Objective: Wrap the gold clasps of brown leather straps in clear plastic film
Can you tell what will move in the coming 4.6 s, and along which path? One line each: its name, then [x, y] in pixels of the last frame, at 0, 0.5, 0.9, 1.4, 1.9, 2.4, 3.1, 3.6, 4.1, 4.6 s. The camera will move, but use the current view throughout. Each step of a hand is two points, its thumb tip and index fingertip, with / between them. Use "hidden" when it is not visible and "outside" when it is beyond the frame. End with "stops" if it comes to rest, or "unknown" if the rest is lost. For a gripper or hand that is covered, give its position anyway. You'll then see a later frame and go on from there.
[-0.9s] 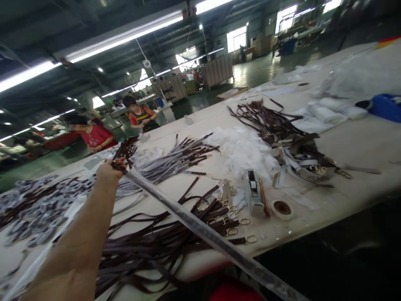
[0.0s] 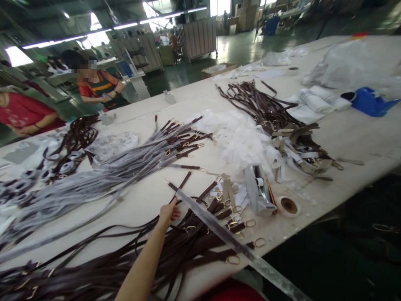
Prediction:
brown leather strap in translucent sleeve: [221, 244] [231, 244] [257, 270] [305, 286] outside outside outside outside [324, 257] outside
left hand: [176, 199]/[178, 204] [187, 192]/[187, 193] [228, 214]/[220, 214] outside/[297, 287] outside outside outside outside outside/[378, 290] outside

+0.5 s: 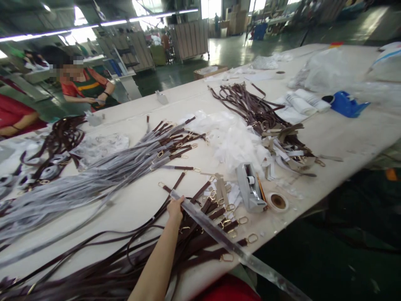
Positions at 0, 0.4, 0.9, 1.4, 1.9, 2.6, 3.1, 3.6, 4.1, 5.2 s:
brown leather strap in translucent sleeve: [226, 242] [249, 265] [293, 275] outside [375, 300] [357, 300] outside [309, 247] outside [291, 298]
left hand: [181, 193]/[181, 194] [221, 212]/[214, 213] [296, 296]/[286, 278] outside outside outside outside [373, 277]/[353, 272] outside unknown

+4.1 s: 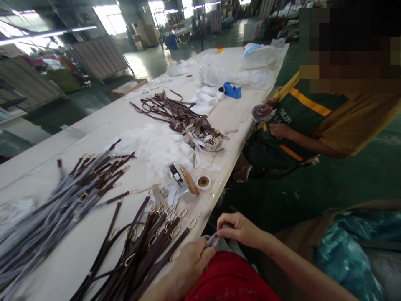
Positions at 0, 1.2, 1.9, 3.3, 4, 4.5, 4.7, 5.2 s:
brown leather strap in translucent sleeve: [214, 241] [202, 253] [202, 236] [177, 233] [166, 225] [173, 237] [178, 244] [173, 242]
right hand: [217, 234]/[219, 232] [207, 246]/[198, 234] [209, 266]/[199, 249] [190, 223]/[187, 222] [175, 234]/[172, 225] [196, 206]/[191, 203] [199, 198]/[192, 195] [183, 239]/[179, 244]

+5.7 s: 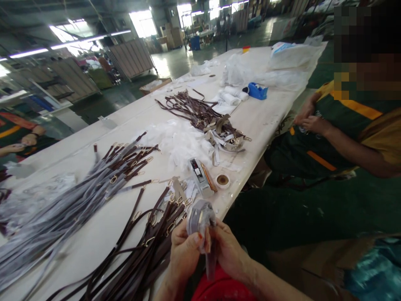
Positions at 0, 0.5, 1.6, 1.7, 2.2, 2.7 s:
brown leather strap in translucent sleeve: [202, 222] [203, 230] [194, 239] [189, 237] [197, 237] [216, 234]
left hand: [201, 234]/[206, 234] [201, 253]/[208, 253] [187, 242]/[194, 235] [185, 237]/[190, 229] [201, 245]/[203, 228] [222, 237]/[225, 220]
right hand: [204, 226]/[202, 226] [204, 230]/[205, 238] [201, 242]/[193, 230] [196, 239]/[190, 228] [208, 235]/[201, 233] [219, 233]/[215, 227]

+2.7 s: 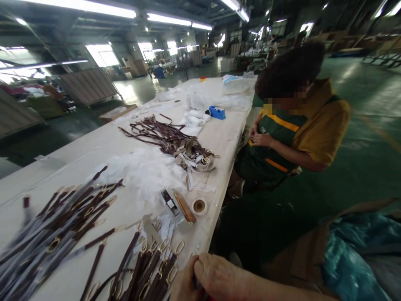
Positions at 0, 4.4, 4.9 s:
right hand: [201, 281]/[195, 273] [146, 231]/[142, 232] [144, 230]/[146, 227]

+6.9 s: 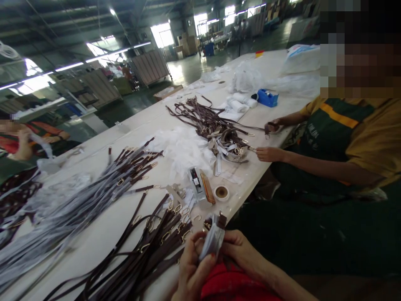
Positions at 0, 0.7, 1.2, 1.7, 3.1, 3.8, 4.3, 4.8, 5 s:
brown leather strap in translucent sleeve: [213, 238] [190, 236] [188, 234] [192, 239] [185, 235] [179, 241] [176, 238] [173, 236] [172, 235]
tan and white paper strip: hidden [173, 228] [201, 259] [194, 248] [200, 251] [179, 247] [177, 244] [175, 241] [175, 240]
left hand: [210, 254]/[204, 232] [187, 250]/[188, 240] [190, 260]/[188, 238] [189, 257]/[189, 238] [194, 259]/[191, 242] [175, 250]/[177, 247] unknown
right hand: [214, 244]/[208, 251] [200, 248]/[198, 249] [206, 246]/[196, 262] [195, 250]/[192, 258] [203, 265]/[196, 256] [197, 225]/[197, 228] [202, 195]/[201, 198] [206, 207]/[208, 211] [208, 212]/[213, 217]

